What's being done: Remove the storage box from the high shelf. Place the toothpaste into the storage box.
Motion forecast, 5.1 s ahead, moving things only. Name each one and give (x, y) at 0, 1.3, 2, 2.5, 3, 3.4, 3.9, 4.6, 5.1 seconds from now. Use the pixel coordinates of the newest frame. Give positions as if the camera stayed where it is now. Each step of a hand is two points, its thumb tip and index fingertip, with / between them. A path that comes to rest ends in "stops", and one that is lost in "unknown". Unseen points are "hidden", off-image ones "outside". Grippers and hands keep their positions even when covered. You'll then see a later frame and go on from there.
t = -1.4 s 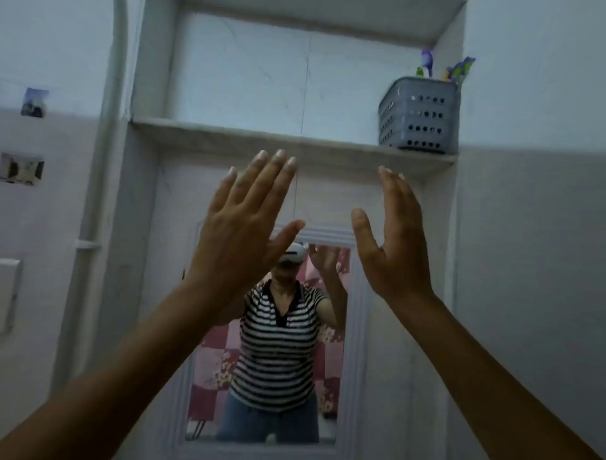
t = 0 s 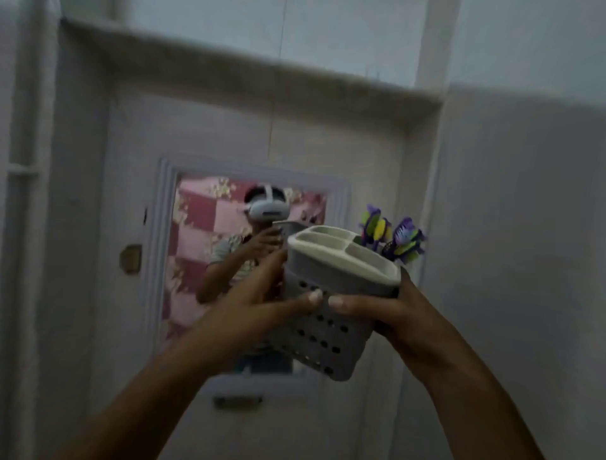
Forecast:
gray perforated storage box with toothbrushes: (333, 302) outside outside outside outside outside outside outside outside
left hand: (322, 294)/(322, 246) outside outside outside outside outside outside outside outside
right hand: (333, 318)/(344, 251) outside outside outside outside outside outside outside outside

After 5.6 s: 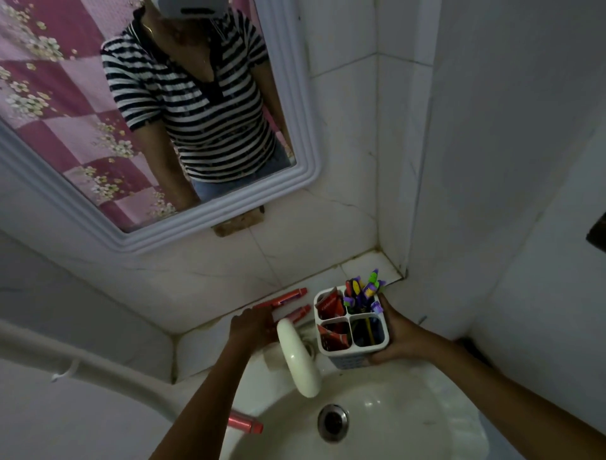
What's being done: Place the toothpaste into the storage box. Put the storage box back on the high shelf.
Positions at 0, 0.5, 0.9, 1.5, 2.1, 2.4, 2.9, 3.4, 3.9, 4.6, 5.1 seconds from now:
gray perforated storage box with toothbrushes: (351, 327) (353, 324) (351, 328) (351, 328) (350, 327) (352, 326) (349, 326) (352, 332) (330, 226) hidden hidden
small red toothpaste tube: (292, 318) (293, 276) hidden hidden hidden hidden hidden hidden hidden hidden hidden
small red toothpaste tube: (282, 300) (282, 300) (281, 301) (291, 269) hidden hidden hidden hidden hidden hidden hidden
red toothpaste tube: (242, 422) (242, 422) (242, 422) (242, 422) (242, 422) (233, 428) (256, 288) (370, 334) (370, 334) hidden hidden
left hand: (283, 329)/(274, 319) (287, 274)/(278, 276) (270, 307)/(272, 296) (268, 254)/(272, 249) (257, 299)/(265, 290) (238, 429)/(220, 409) (250, 287)/(246, 274) (350, 298)/(342, 283) (249, 151)/(281, 141) unknown
right hand: (369, 356)/(372, 285) (367, 358)/(373, 281) (368, 361)/(365, 285) (369, 363)/(364, 293) (372, 360)/(365, 289) (374, 359)/(364, 289) (370, 359)/(363, 289) (365, 363)/(360, 298) (326, 241)/(345, 160) unknown

